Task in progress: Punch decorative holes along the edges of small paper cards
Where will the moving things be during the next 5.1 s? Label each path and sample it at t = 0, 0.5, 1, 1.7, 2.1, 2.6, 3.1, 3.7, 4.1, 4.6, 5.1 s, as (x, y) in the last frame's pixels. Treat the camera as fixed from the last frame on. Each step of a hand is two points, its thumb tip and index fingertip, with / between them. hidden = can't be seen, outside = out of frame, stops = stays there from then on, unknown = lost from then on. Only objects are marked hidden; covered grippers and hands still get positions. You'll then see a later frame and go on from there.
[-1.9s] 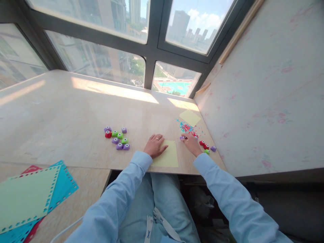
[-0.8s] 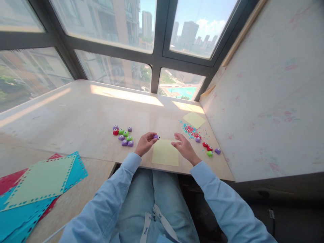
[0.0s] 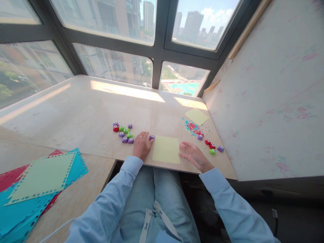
left hand: (153, 141)/(151, 134) (156, 146)/(150, 137) (157, 147)/(151, 137) (152, 139)/(154, 134) (151, 138)/(155, 136) (150, 138)/(155, 135) (151, 138)/(155, 135) (154, 140)/(155, 134) stops
right hand: (182, 145)/(182, 144) (180, 143)/(179, 144) (177, 143)/(174, 144) (179, 144)/(177, 144) (179, 143)/(177, 143) (179, 143)/(177, 143) (179, 143)/(176, 143) (177, 142)/(178, 146) (170, 149)/(168, 145) stops

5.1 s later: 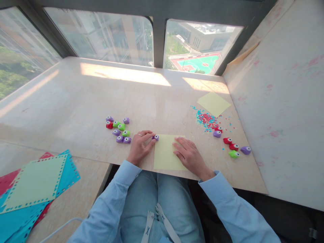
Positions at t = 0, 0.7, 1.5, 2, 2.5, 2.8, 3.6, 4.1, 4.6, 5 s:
left hand: (155, 140)/(156, 135) (154, 137)/(156, 131) (154, 137)/(156, 132) (155, 137)/(156, 133) (155, 137)/(156, 133) (155, 137)/(156, 132) (159, 127)/(153, 133) (160, 130)/(153, 132) (159, 132)/(152, 132) (161, 130)/(152, 133)
right hand: (175, 152)/(172, 145) (177, 152)/(173, 141) (177, 152)/(173, 145) (177, 152)/(173, 145) (177, 152)/(174, 145) (177, 152)/(173, 145) (188, 144)/(184, 140) (196, 141)/(191, 141) (194, 141)/(190, 142) (186, 145)/(182, 143)

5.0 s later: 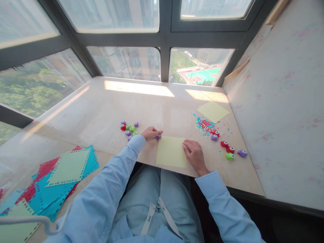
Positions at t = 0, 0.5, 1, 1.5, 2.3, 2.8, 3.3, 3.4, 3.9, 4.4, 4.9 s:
purple craft punch: (158, 137) (157, 135) (153, 133) (142, 127) (141, 130) stops
green craft punch: (230, 156) (230, 156) (230, 156) (230, 156) (230, 156) (223, 156) (216, 155) (210, 154) (192, 146) stops
left hand: (164, 132)/(157, 136) (159, 138)/(159, 134) (154, 134)/(154, 130) (143, 129)/(143, 127) (160, 134)/(161, 130) (176, 148)/(176, 143) (178, 152)/(177, 145) stops
right hand: (184, 146)/(182, 144) (185, 146)/(182, 145) (185, 146)/(182, 146) (190, 144)/(188, 142) (191, 143)/(189, 141) (226, 153)/(224, 149) (217, 157)/(217, 154) (211, 155)/(211, 153) (194, 147)/(190, 144) stops

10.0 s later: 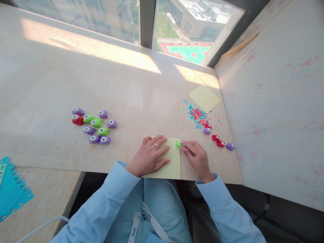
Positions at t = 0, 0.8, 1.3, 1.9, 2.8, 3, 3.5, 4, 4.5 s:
green craft punch: (179, 144) (180, 145) (179, 144) (179, 145) (182, 142) (200, 132) (199, 131) (198, 131) (199, 143)
left hand: (169, 160)/(170, 149) (170, 158)/(170, 145) (169, 159)/(170, 147) (169, 158)/(170, 147) (169, 158)/(168, 148) (169, 158)/(168, 148) (168, 158)/(168, 148) (168, 156)/(169, 146) (166, 150)/(169, 139)
right hand: (183, 148)/(179, 142) (189, 142)/(188, 139) (180, 141)/(184, 143) (181, 142)/(183, 140) (182, 143)/(182, 137) (195, 135)/(197, 131) (199, 131)/(199, 132) (200, 133)/(197, 132) (201, 145)/(200, 141)

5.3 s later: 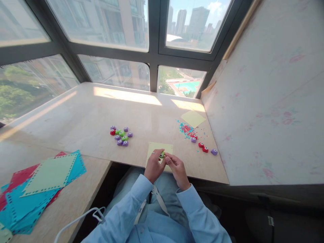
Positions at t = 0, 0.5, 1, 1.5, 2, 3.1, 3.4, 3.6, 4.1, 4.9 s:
green craft punch: (163, 155) (145, 146) (146, 143) (147, 143) stops
left hand: (165, 157)/(166, 151) (147, 147)/(148, 142) (145, 147)/(148, 139) (148, 145)/(149, 141) (145, 146)/(149, 142) (146, 146)/(149, 141) stops
right hand: (167, 158)/(164, 154) (179, 165)/(177, 163) (173, 175)/(172, 182) (168, 169)/(168, 173) (152, 170)/(151, 158) (154, 164)/(150, 157) stops

